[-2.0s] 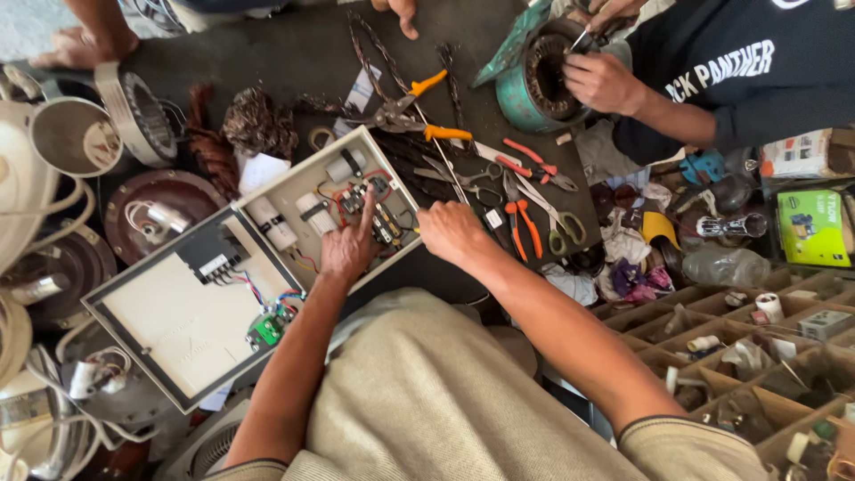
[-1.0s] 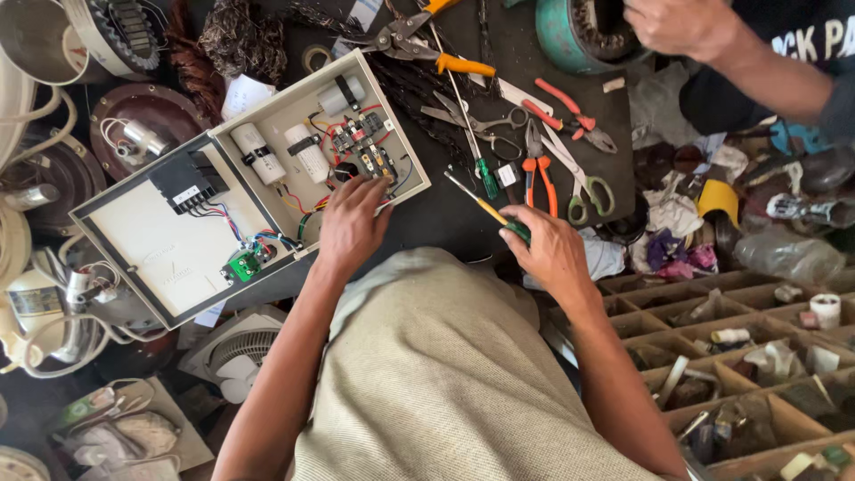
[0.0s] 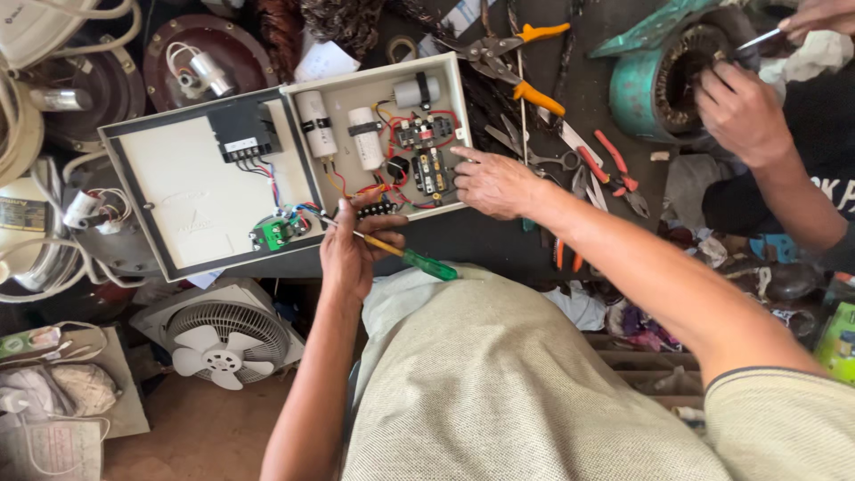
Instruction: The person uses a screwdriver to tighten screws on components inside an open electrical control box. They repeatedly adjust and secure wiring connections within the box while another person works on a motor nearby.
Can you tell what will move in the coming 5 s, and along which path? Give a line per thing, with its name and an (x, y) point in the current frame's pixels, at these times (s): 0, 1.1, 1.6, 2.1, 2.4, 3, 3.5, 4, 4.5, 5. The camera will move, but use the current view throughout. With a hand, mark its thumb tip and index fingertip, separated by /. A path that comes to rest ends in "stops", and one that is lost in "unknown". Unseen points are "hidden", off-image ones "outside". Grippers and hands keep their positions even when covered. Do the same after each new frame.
left hand: (339, 201)/(376, 192) (342, 203)/(375, 192) (342, 205)/(372, 191) (352, 205)/(381, 192) (349, 202)/(381, 188) (335, 192)/(371, 182) (331, 204)/(365, 193) (334, 204)/(369, 192) (329, 202)/(366, 189) (330, 190)/(367, 175)
right hand: (479, 201)/(481, 197) (475, 198)/(482, 195) (473, 199)/(480, 195) (481, 193)/(487, 190) (479, 197)/(487, 192) (503, 190)/(506, 187) (485, 196)/(480, 195) (496, 205)/(472, 197) (480, 210)/(483, 205) (478, 193)/(484, 190)

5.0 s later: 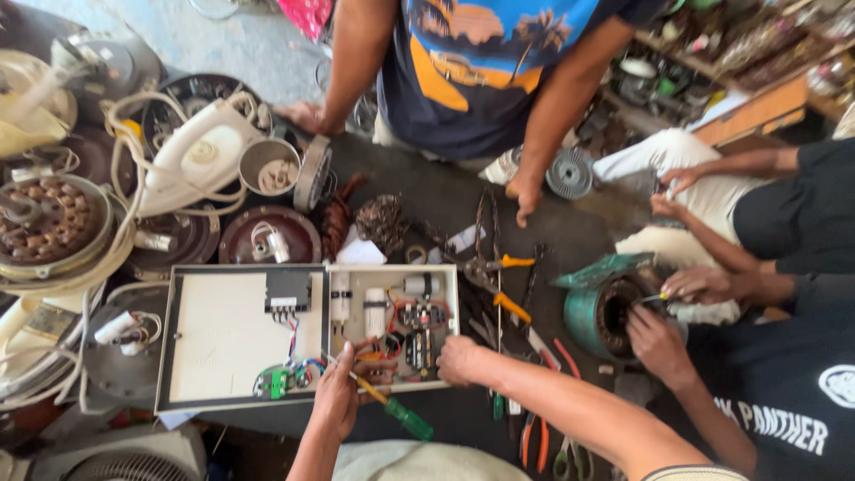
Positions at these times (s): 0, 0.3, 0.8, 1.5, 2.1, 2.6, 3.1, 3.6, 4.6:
green-handled screwdriver with yellow shaft sleeve: (379, 397) (378, 393) (378, 392) (376, 393) (391, 385) (420, 366) (427, 373) (414, 382) (466, 392)
left hand: (346, 344)/(375, 340) (342, 343)/(371, 338) (341, 343)/(371, 337) (339, 342)/(368, 336) (358, 338)/(384, 336) (428, 335)/(442, 327) (427, 346)/(432, 330) (410, 327)/(411, 309) (408, 313)/(405, 299)
right hand: (454, 380)/(459, 378) (463, 372)/(464, 371) (465, 370)/(463, 369) (451, 368)/(460, 366) (474, 383)/(447, 368) (459, 404)/(438, 363) (445, 422)/(436, 377) (429, 426)/(428, 390) (484, 436)/(491, 406)

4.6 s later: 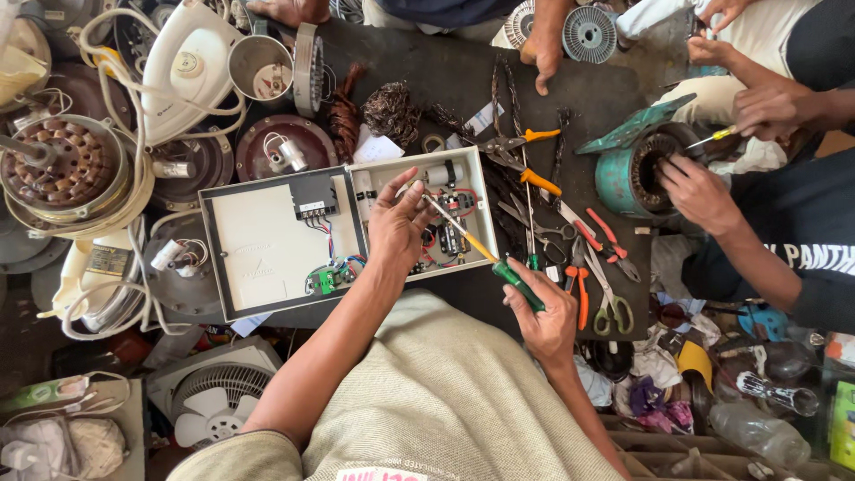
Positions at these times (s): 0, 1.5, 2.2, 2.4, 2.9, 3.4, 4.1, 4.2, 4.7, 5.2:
green-handled screwdriver with yellow shaft sleeve: (484, 251) (501, 238) (495, 235) (490, 226) (458, 219) (447, 218) hidden hidden hidden hidden
left hand: (418, 188)/(413, 175) (437, 187)/(440, 171) (446, 223)/(455, 204) (445, 221)/(451, 205) (442, 230)/(445, 211) (438, 231)/(444, 214) (438, 226)/(438, 214) (441, 223)/(436, 210) (444, 232)/(441, 226) (443, 235)/(444, 234)
right hand: (506, 288)/(510, 260) (523, 265)/(526, 240) (520, 253)/(513, 230) (512, 241)/(506, 223) (473, 226)/(472, 216) (461, 209)/(465, 210) (437, 215)/(446, 212) (438, 216)/(446, 213) (439, 219)/(451, 216) (442, 223)/(449, 218)

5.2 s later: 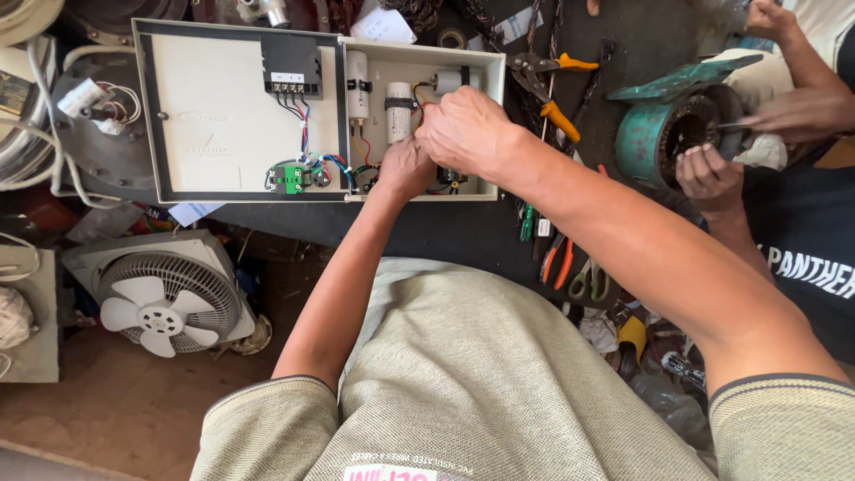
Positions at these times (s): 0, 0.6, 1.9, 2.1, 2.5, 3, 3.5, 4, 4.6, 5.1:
left hand: (427, 158)/(428, 157) (429, 156)/(431, 157) (429, 152)/(435, 134) (430, 153)/(435, 145) (431, 156)/(433, 152) (429, 150)/(434, 131) (426, 148)/(433, 135) (426, 147)/(432, 135) (425, 145)/(433, 133) (427, 159)/(434, 140)
right hand: (437, 142)/(445, 138) (436, 144)/(448, 141) (444, 140)/(460, 141) (438, 146)/(454, 146) (441, 152)/(458, 150) (448, 155)/(463, 155) (453, 155)/(465, 155) (453, 156)/(465, 156) (456, 158)/(465, 158) (440, 144)/(455, 146)

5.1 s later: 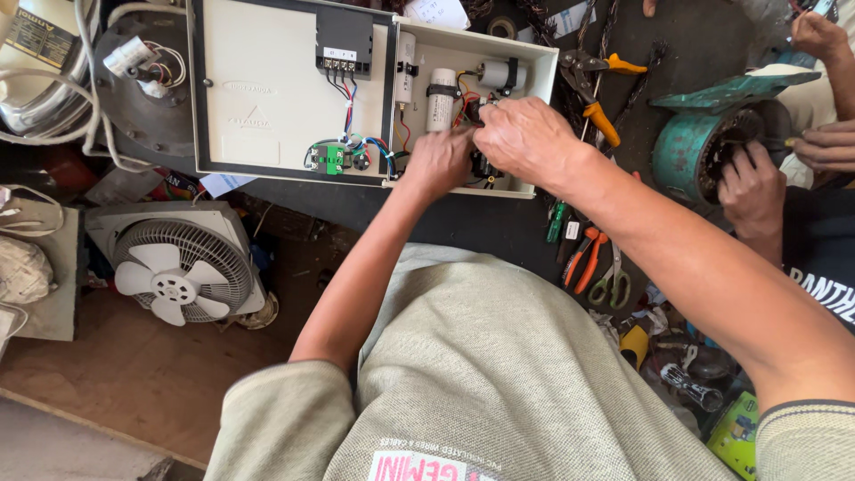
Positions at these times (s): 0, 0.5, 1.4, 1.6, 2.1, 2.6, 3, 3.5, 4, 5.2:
left hand: (465, 151)/(475, 132) (494, 190)/(487, 165) (492, 184)/(490, 163) (494, 183)/(489, 166) (492, 185)/(487, 171) (493, 184)/(486, 172) (493, 186)/(488, 172) (492, 188)/(485, 180) (494, 190)/(487, 179) (493, 192)/(492, 176)
right hand: (487, 139)/(503, 143) (492, 142)/(499, 142) (487, 138)/(493, 131) (491, 141)/(504, 149) (498, 139)/(505, 137) (487, 135)/(490, 133) (494, 134)/(493, 126) (493, 138)/(506, 138) (493, 134)/(499, 132) (488, 138)/(487, 134)

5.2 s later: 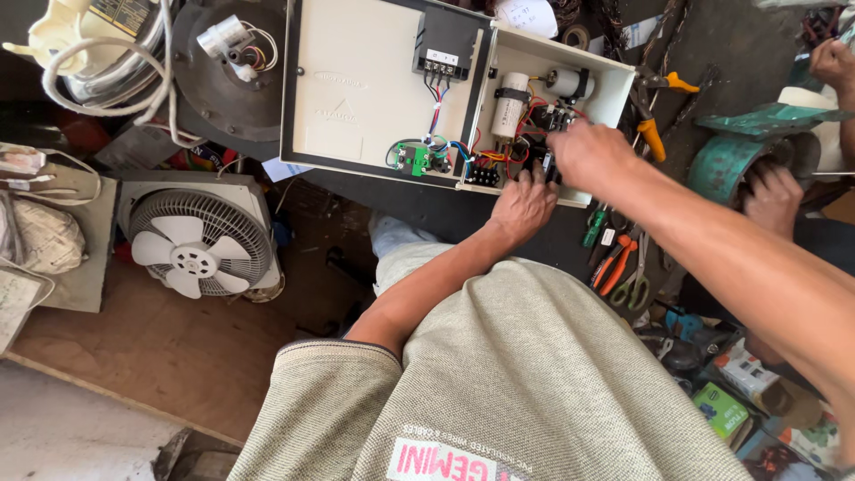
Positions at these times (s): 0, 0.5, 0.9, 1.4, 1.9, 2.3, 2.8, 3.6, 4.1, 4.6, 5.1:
green-handled screwdriver with yellow shaft sleeve: (548, 159) (547, 163) (548, 159) (547, 164) (560, 164) (682, 212) (574, 238) (557, 242) (579, 245) (629, 253) (629, 253)
left hand: (548, 201)/(546, 184) (549, 200)/(545, 186) (549, 201)/(542, 189) (547, 203)/(543, 186) (540, 204)/(538, 185) (528, 212)/(524, 195) (531, 206)/(525, 190) (523, 215)/(520, 197) (506, 220)/(502, 202) (486, 215)/(502, 202) (485, 213)/(513, 203)
right hand: (562, 151)/(559, 145) (565, 161)/(569, 156) (569, 148)/(568, 147) (561, 160)/(561, 157) (569, 155)/(568, 155) (650, 243)/(648, 228) (533, 271)/(538, 251) (523, 270)/(521, 253) (539, 264)/(543, 247) (577, 213)/(580, 203) (544, 189)/(551, 186)

